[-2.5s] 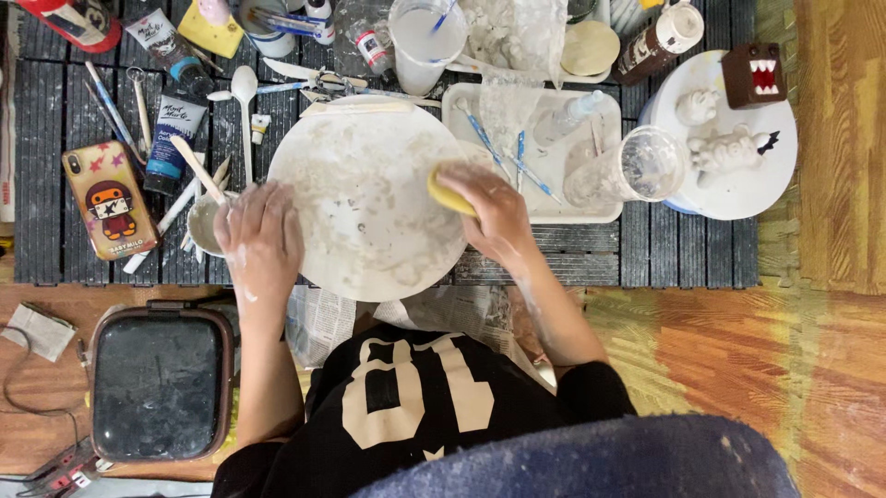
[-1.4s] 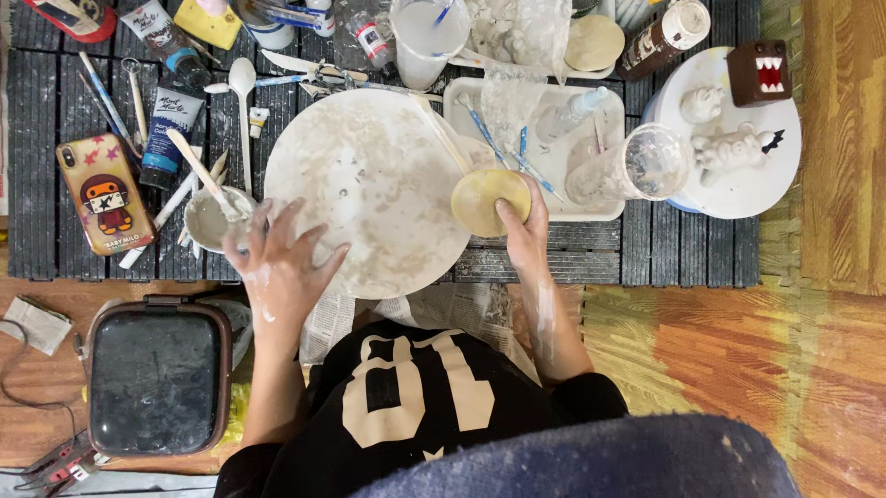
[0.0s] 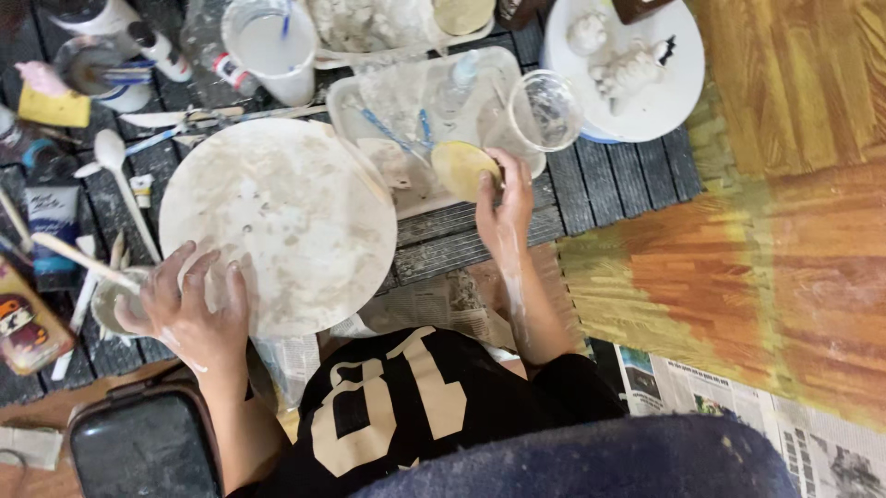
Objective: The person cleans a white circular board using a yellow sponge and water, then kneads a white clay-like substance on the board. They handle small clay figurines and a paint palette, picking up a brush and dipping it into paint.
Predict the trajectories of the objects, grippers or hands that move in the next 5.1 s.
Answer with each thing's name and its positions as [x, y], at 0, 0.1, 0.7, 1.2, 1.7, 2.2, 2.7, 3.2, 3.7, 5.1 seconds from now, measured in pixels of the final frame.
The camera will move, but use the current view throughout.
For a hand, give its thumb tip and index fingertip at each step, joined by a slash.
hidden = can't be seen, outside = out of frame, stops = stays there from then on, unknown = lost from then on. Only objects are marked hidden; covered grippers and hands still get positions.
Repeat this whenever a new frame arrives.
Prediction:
round yellow sponge: [464, 170] [458, 161] [366, 89] [359, 98] stops
clay-stained round white board: [277, 227] [277, 227] [277, 227] [277, 227] [277, 227] [273, 228] [245, 228] [240, 216] [391, 67] outside
round white board with yellow paint marks: [624, 62] [624, 62] [624, 62] [624, 62] [624, 62] [624, 62] [624, 62] [624, 62] [624, 62] [655, 116]
small round clay figurine: [587, 33] [587, 33] [587, 33] [587, 33] [587, 33] [587, 33] [587, 33] [587, 33] [587, 33] [606, 96]
large grey clay animal figurine: [622, 75] [622, 75] [622, 75] [622, 75] [622, 75] [622, 75] [622, 75] [622, 75] [622, 75] [641, 139]
small white figurine with black bat top: [662, 51] [662, 51] [662, 51] [662, 51] [662, 51] [662, 51] [662, 51] [662, 51] [662, 51] [683, 119]
left hand: [230, 277]/[220, 272] [222, 282]/[212, 281] [211, 305]/[186, 300] [216, 293]/[166, 284] [219, 306]/[177, 294] [216, 303]/[226, 280] [181, 314]/[195, 288] [158, 305]/[166, 274] [260, 140]/[283, 99] outside
right hand: [484, 171]/[490, 148] [476, 163]/[482, 141] [390, 96]/[401, 79] [384, 178]/[373, 173] [372, 176]/[366, 160] [373, 176]/[365, 162] [396, 185]/[387, 171] [481, 210]/[463, 202] [645, 149]/[624, 143] [665, 184]/[647, 173]

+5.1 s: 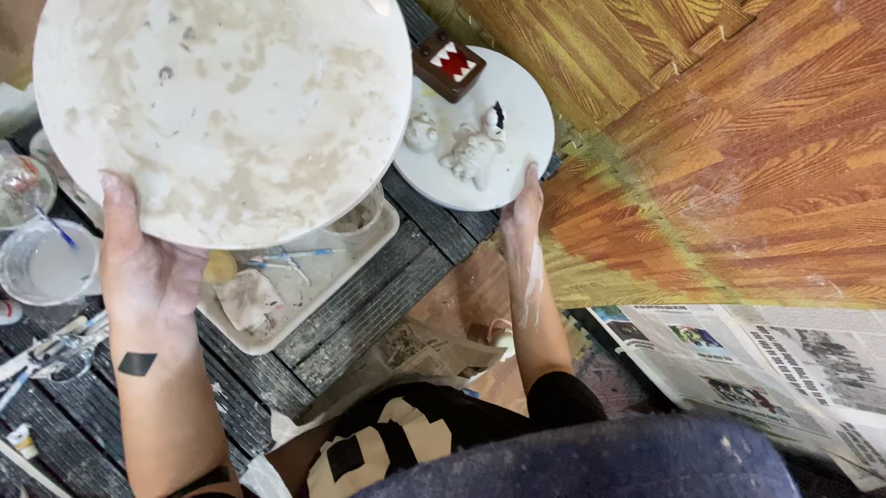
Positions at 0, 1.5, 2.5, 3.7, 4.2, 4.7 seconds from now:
clay-stained round white board: [221, 83] [451, 113] [417, 83] stops
round white board with yellow paint marks: [473, 129] [592, 266] [450, 299] [135, 406] [132, 397] [125, 397]
small round clay figurine: [422, 131] [547, 279] [424, 355] [153, 464] [161, 455] [149, 455]
large grey clay animal figurine: [469, 156] [605, 312] [486, 362] [162, 440] [151, 437] [116, 457]
small white figurine with black bat top: [494, 122] [627, 273] [501, 284] [194, 345] [202, 334] [199, 330]
left hand: [109, 179]/[142, 134] [424, 152]/[422, 143] [351, 315]/[330, 275] outside/[35, 471] outside/[29, 495] [216, 450]/[72, 489]
right hand: [535, 167]/[519, 161] [660, 321]/[638, 301] [561, 288]/[535, 273] [273, 299]/[271, 309] [292, 281]/[284, 288] [284, 305]/[272, 300]

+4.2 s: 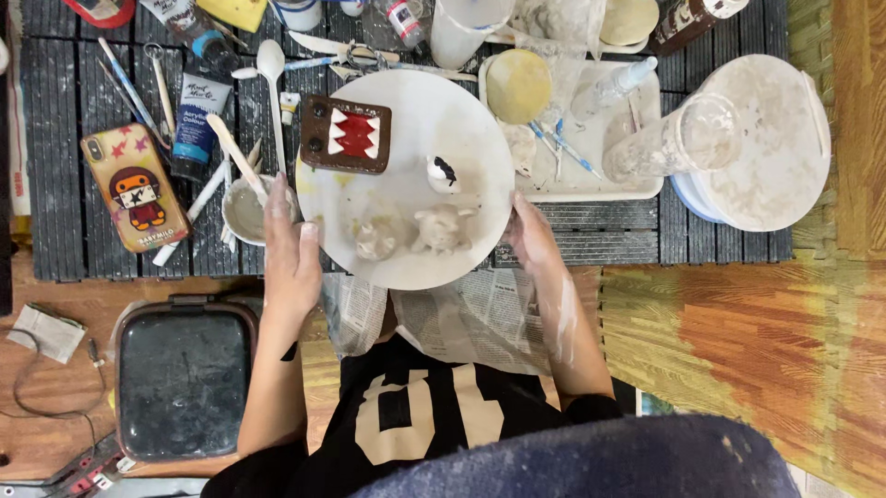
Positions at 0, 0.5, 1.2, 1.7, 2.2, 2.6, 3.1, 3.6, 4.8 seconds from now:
small round clay figurine: [375, 238] [370, 229] [370, 233] [430, 134] [458, 132] [477, 127] stops
large grey clay animal figurine: [440, 230] [435, 225] [435, 225] [435, 225] [435, 225] [435, 225] [438, 225] [439, 221] [322, 189]
small white figurine with black bat top: [442, 173] [437, 167] [445, 172] [489, 180] [513, 181] stops
left hand: [311, 223]/[278, 177] [401, 270]/[318, 204] [390, 253]/[321, 197] [435, 169]/[408, 55] [452, 167]/[467, 60] [432, 278]/[390, 178] [454, 258]/[393, 186] [459, 245]/[394, 173] [351, 203]/[242, 153]
right hand: [519, 195]/[496, 192] [510, 209]/[511, 198] [448, 208]/[451, 142] [482, 207]/[502, 143] [532, 188]/[521, 146] [604, 211]/[564, 168] [514, 236]/[528, 207] [514, 234]/[523, 208] [506, 239]/[513, 214]

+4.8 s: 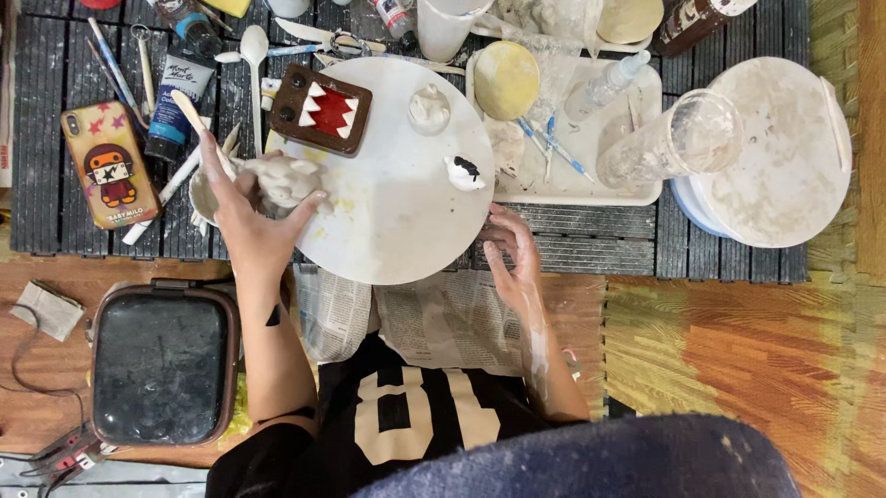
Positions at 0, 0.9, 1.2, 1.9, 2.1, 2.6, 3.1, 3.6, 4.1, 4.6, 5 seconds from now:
large grey clay animal figurine: [284, 181] [282, 148] stops
small white figurine with black bat top: [464, 172] [464, 172] [464, 172] [433, 212] [431, 218] [425, 211] stops
left hand: [321, 197]/[201, 139] [444, 287]/[430, 241] [427, 277]/[424, 250] [396, 253]/[383, 216] [397, 248]/[380, 211] [394, 255]/[380, 230] [364, 266]/[352, 260] [385, 65]/[381, 36] outside outside outside
right hand: [486, 244]/[494, 218] [495, 237]/[507, 204] [465, 214]/[487, 176] [428, 229]/[443, 205] [428, 236]/[439, 209] [456, 233]/[482, 186] [486, 228]/[488, 214] [561, 56]/[566, 41] outside outside outside

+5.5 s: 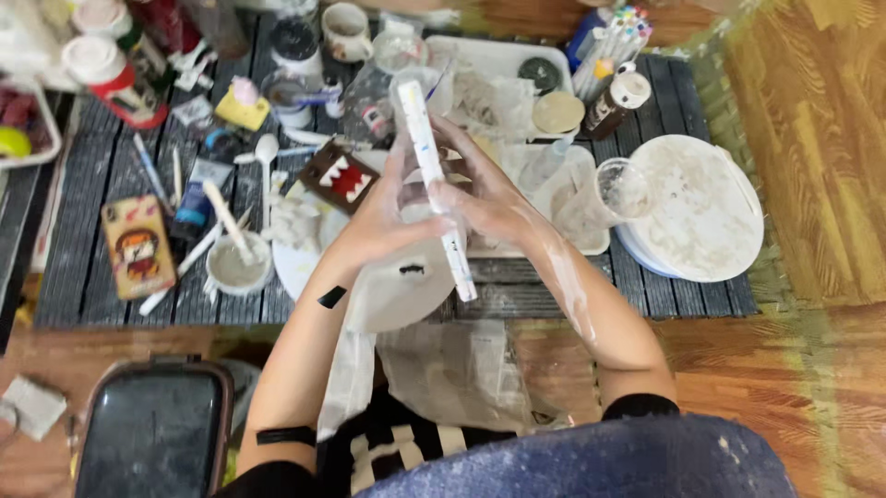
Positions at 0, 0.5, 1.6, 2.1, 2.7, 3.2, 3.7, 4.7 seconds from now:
small white figurine with black bat top: [411, 270] [411, 270] [411, 270] [411, 270] [401, 299] [435, 295] [441, 283] [432, 306]
white folding paint palette: [435, 187] [312, 261] [241, 258] [183, 330] [273, 351] [332, 335] [324, 312] [310, 288]
left hand: [447, 224]/[406, 115] [334, 299]/[314, 223] [234, 350]/[240, 284] [216, 375]/[209, 332] [352, 373]/[351, 348] [376, 379]/[382, 360] [374, 359]/[372, 347] [287, 376]/[257, 366]
right hand: [431, 193]/[431, 115] [326, 284]/[303, 200] [397, 183]/[350, 194] [418, 318]/[434, 267] [401, 316]/[410, 289] [429, 308]/[443, 290] [435, 295]/[448, 274] [442, 322]/[460, 289]

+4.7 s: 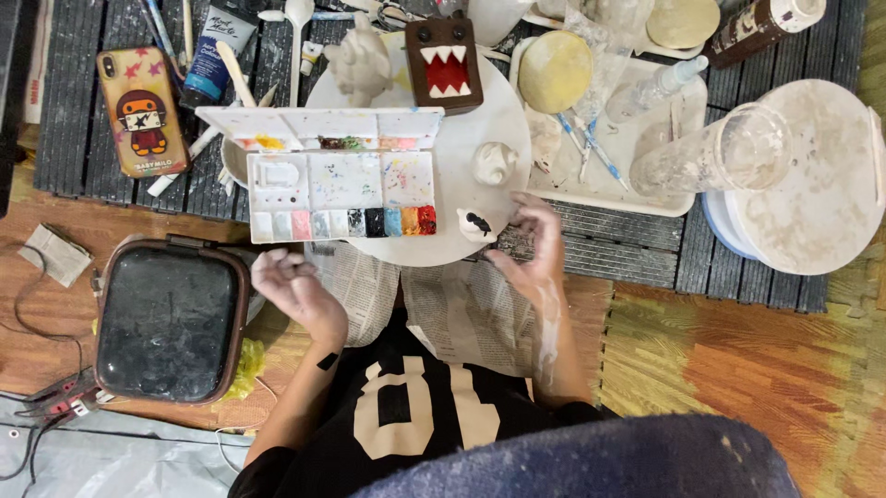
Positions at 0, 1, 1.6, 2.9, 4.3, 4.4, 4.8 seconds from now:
white folding paint palette: [336, 177] [336, 177] [341, 184] [317, 164] stops
left hand: [304, 269]/[270, 253] [338, 264]/[335, 272] [376, 258]/[359, 234] [191, 216]/[168, 193] outside outside [336, 245]/[328, 242]
right hand: [486, 244]/[517, 209] [530, 216]/[530, 208] [529, 213]/[532, 200] [525, 139]/[524, 126] [516, 115]/[522, 108] [512, 127]/[518, 122] [463, 249]/[461, 212]

